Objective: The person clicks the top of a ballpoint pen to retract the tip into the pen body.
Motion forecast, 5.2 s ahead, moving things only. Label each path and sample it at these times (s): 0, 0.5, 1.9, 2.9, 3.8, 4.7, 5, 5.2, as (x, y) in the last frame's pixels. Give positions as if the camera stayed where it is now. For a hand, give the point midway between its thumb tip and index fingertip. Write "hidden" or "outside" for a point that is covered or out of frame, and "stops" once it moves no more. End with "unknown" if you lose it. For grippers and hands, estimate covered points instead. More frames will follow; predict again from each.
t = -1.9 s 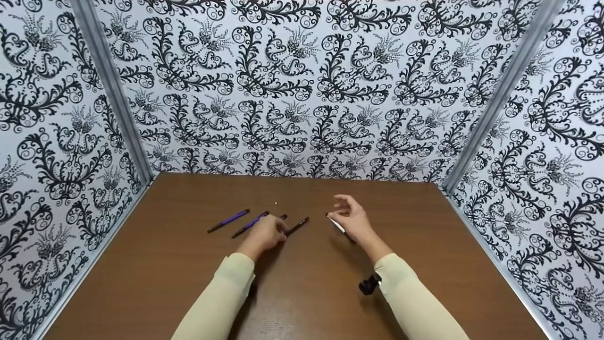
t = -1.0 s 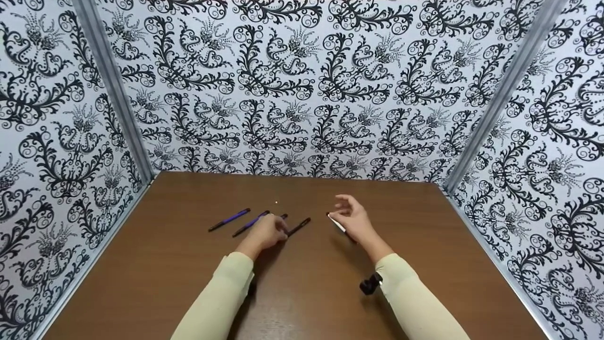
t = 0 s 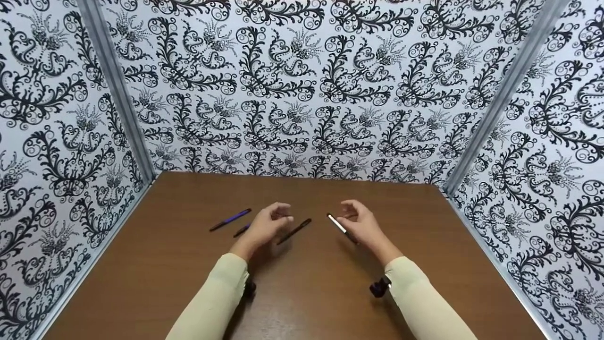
white ballpoint pen with black grip: (342, 228) (342, 228) (340, 228) (340, 229) (339, 227) (330, 214) (327, 210) (325, 208)
left hand: (294, 216) (292, 215) (289, 216) (290, 216) (290, 216) (297, 211) (300, 207) (301, 204)
right hand: (341, 215) (344, 215) (346, 234) (346, 236) (345, 233) (337, 222) (334, 218) (332, 217)

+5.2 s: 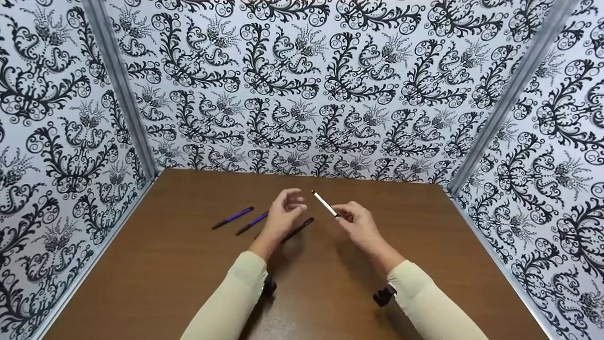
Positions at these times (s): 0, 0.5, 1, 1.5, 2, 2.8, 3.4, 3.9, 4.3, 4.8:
white ballpoint pen with black grip: (328, 208) (324, 205) (318, 205) (316, 204) (315, 205) (314, 204) (313, 203) (313, 203) (314, 203) (319, 204)
right hand: (335, 216) (329, 214) (324, 215) (322, 214) (321, 214) (320, 214) (319, 214) (320, 214) (322, 214) (326, 214)

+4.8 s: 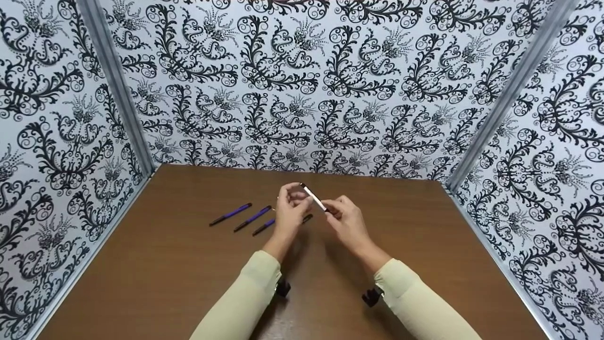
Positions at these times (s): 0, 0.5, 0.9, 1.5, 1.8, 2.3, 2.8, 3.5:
white ballpoint pen with black grip: (318, 201) (325, 203) (333, 206) (339, 210) (340, 212) (338, 217) (336, 222) (338, 223)
left hand: (307, 195) (303, 197) (293, 198) (281, 201) stops
right hand: (325, 211) (332, 213) (340, 215) (347, 218) (348, 221) (346, 225) (344, 229) (346, 231)

